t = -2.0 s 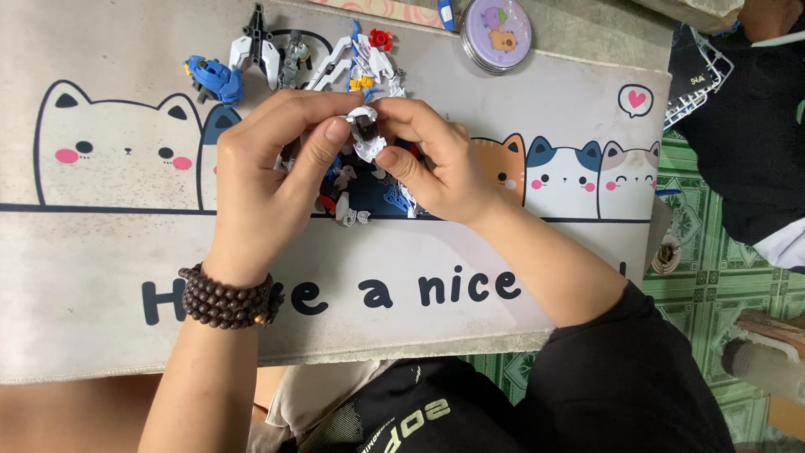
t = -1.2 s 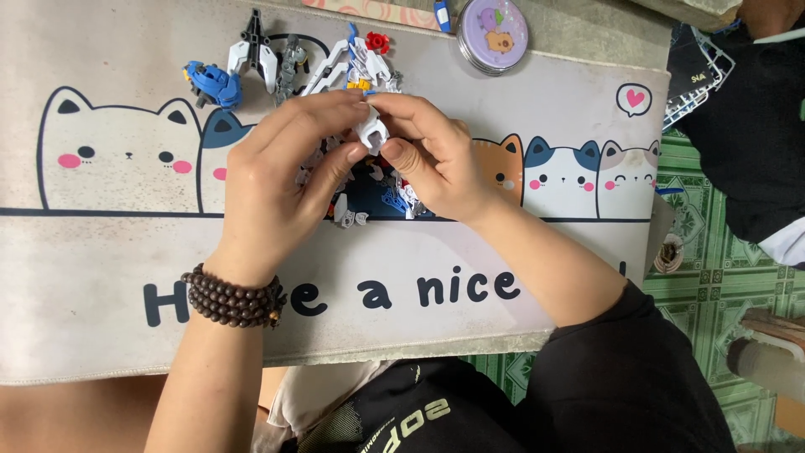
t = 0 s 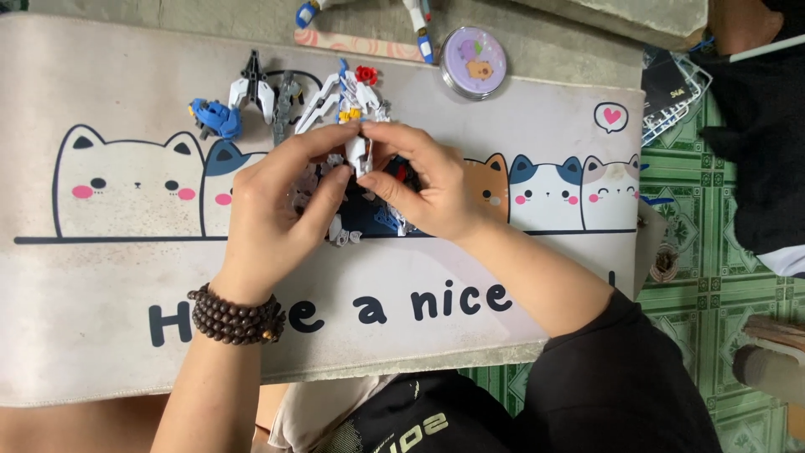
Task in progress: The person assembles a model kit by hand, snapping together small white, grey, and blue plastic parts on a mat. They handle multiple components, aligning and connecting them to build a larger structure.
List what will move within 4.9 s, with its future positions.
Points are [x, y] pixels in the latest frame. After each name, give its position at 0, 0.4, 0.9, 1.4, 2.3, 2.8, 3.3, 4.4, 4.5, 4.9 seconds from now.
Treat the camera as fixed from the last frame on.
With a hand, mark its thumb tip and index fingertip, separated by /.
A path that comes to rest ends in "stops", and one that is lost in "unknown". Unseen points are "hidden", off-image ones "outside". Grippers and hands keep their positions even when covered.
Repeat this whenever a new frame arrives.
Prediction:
white armor part with dark core: [360, 154] [354, 159] [394, 111] [407, 98] [365, 160] [364, 164] [366, 161] [362, 164] [361, 166] [360, 172]
left hand: [343, 177]/[350, 132] [335, 165]/[337, 138] [316, 197]/[349, 177] [358, 219]/[358, 196] [341, 163]/[340, 132] [345, 165]/[341, 136] [344, 185]/[358, 142] [351, 189]/[360, 137] [350, 190]/[359, 135] [358, 186]/[359, 154]
right hand: [362, 181]/[369, 130] [359, 184]/[365, 138] [390, 139]/[404, 83] [410, 122]/[415, 74] [370, 188]/[376, 138] [370, 196]/[379, 147] [368, 195]/[381, 143] [378, 168]/[376, 141] [377, 168]/[377, 143] [373, 176]/[379, 152]

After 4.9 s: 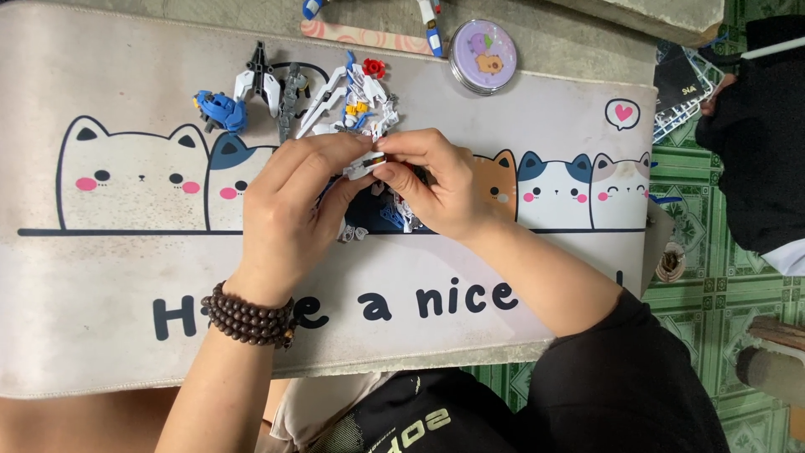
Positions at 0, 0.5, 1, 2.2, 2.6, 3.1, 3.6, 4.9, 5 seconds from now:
left hand: [365, 180]/[367, 147] [362, 177]/[369, 146] [375, 179]/[362, 151] [356, 186]/[356, 157] [371, 181]/[371, 153] [368, 185]/[371, 151] [363, 173]/[353, 136] [356, 180]/[360, 127] [361, 182]/[374, 149]
right hand: [380, 170]/[386, 146] [378, 175]/[387, 145] [379, 169]/[381, 144] [368, 189]/[371, 172] [383, 182]/[383, 176] [383, 183]/[388, 180] [380, 171]/[378, 163] [388, 166]/[380, 160] [387, 171]/[377, 168]

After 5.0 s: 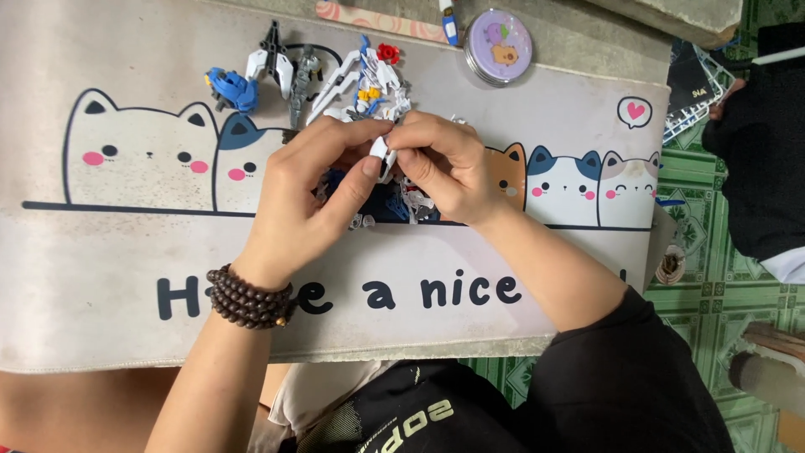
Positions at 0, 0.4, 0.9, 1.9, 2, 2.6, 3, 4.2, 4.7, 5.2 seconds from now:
white armor part with dark core: [382, 156] [383, 157] [383, 147] [382, 137] [382, 136] [387, 125] [382, 131] [378, 122] [388, 112] [403, 94]
narrow white armor plate: hidden hidden hidden [359, 128] [361, 125] [363, 124] [368, 143] [346, 117] [363, 127] [387, 119]
left hand: [374, 165]/[389, 132] [376, 169]/[381, 138] [367, 149]/[379, 112] [344, 132]/[350, 94] [344, 136]/[352, 93] [362, 145]/[365, 106] [380, 158]/[354, 126] [359, 148]/[358, 136] [329, 130]/[342, 114] [336, 167]/[364, 149]
right hand: [399, 156]/[389, 152] [398, 151]/[392, 156] [402, 155]/[395, 138] [396, 152]/[387, 113] [396, 150]/[384, 118] [399, 143]/[393, 101] [395, 145]/[383, 105] [384, 149]/[370, 100] [391, 141]/[386, 91] [402, 119]/[404, 64]

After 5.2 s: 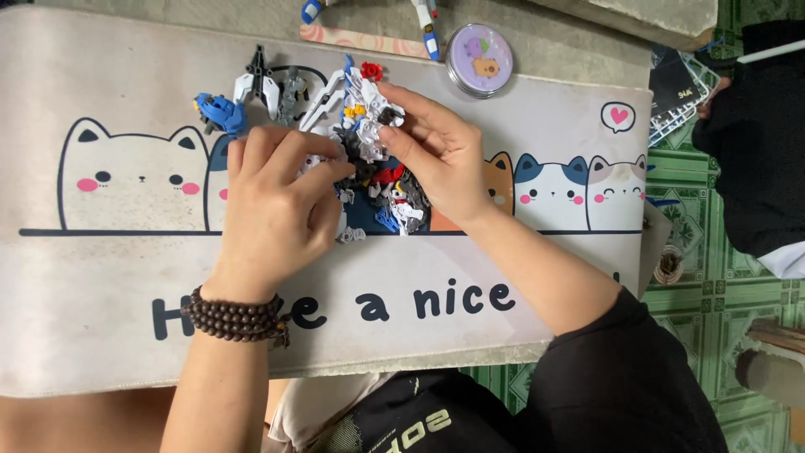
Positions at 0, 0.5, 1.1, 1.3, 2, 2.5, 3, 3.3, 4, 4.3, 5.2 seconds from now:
white armor part with dark core: [384, 117] [394, 110] [389, 108] [388, 109] [402, 96] [393, 106] [382, 114] [357, 149] [360, 153] [365, 152] [389, 116]
narrow white armor plate: [370, 141] [375, 142] [374, 145] [373, 145] [380, 117] [372, 142] [366, 143] hidden hidden hidden hidden
left hand: [322, 188]/[348, 171] [309, 181]/[337, 155] [345, 181]/[351, 145] [292, 171]/[315, 129] [261, 179]/[290, 130] [276, 172]/[299, 162] [296, 165]/[313, 147] [347, 173]/[338, 152] [344, 169]/[338, 165] [360, 171]/[349, 171] outside
right hand: [384, 141]/[383, 90] [391, 133]/[405, 75] [389, 133]/[392, 85] [388, 135]/[392, 85] [401, 118]/[408, 75] [392, 128]/[396, 85] [383, 140]/[382, 95] [371, 170]/[360, 134] [381, 160]/[369, 141] [386, 156]/[370, 136] [398, 122]/[383, 87]

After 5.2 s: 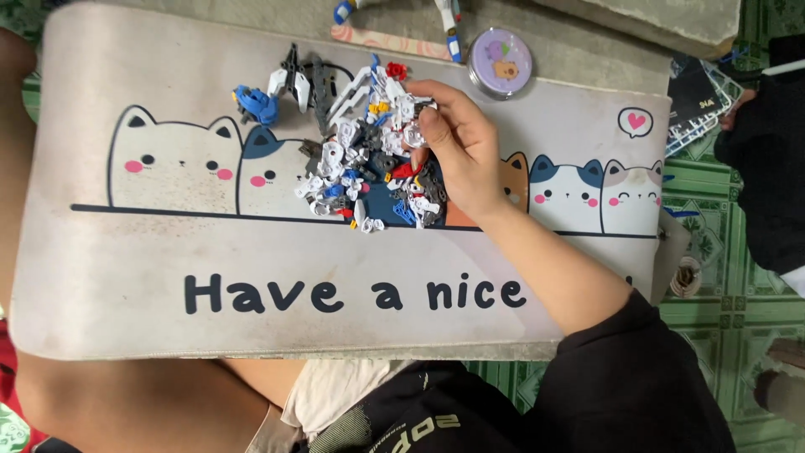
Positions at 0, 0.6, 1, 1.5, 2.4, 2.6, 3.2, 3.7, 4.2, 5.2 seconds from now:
white armor part with dark core: [416, 111] [447, 90] [542, 98] [439, 78] [403, 136] [400, 137] [406, 139] [413, 144] [415, 136] [420, 134]
long grey frame part: [321, 91] [321, 91] [321, 91] [351, 96] [404, 105] [413, 105] [410, 107] [407, 110] [412, 97] [428, 106]
left hand: [27, 83]/[34, 86] [308, 187]/[336, 152] [268, 113]/[291, 99] [338, 84]/[322, 40] [392, 102]/[396, 75] [400, 108]/[405, 91] [392, 116]/[389, 106] [392, 114]/[399, 105] [395, 117]/[404, 92] [388, 119]/[413, 97]
right hand: [424, 115]/[412, 85] [456, 95]/[453, 61] [561, 101]/[565, 75] [447, 86]/[436, 57] [402, 129]/[398, 95] [397, 133]/[398, 96] [405, 132]/[399, 92] [421, 122]/[406, 97] [421, 125]/[418, 71] [428, 119]/[424, 123]

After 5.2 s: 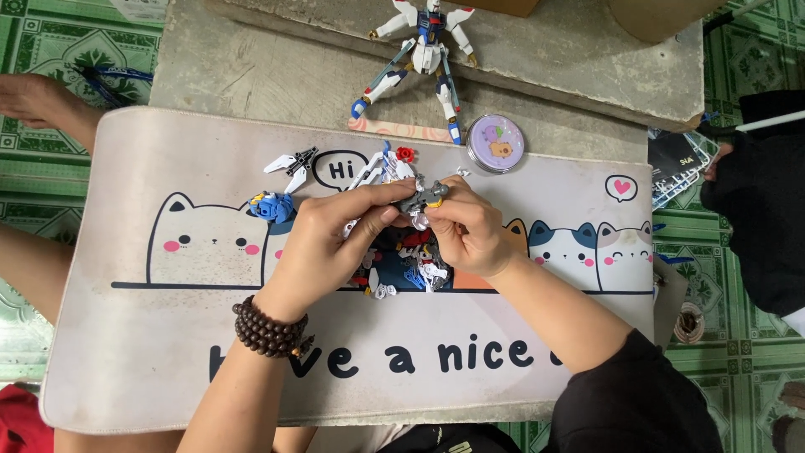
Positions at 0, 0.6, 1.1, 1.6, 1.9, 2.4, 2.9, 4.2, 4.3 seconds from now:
long grey frame part: [424, 198] [414, 191] [408, 199] stops
left hand: [389, 208]/[411, 189] [390, 210]/[403, 176] [391, 211]/[398, 185] [390, 198]/[392, 171] [390, 195]/[396, 177] [391, 197]/[397, 198] [389, 196]/[397, 186] [389, 215]/[397, 194] [392, 219]/[399, 195]
right hand: [425, 203]/[422, 208] [426, 202]/[423, 161] [419, 207]/[411, 180] [415, 210]/[405, 186] [411, 215]/[402, 190] [407, 213]/[399, 187] [409, 215]/[402, 186] [413, 210]/[412, 186] [415, 209]/[413, 186]

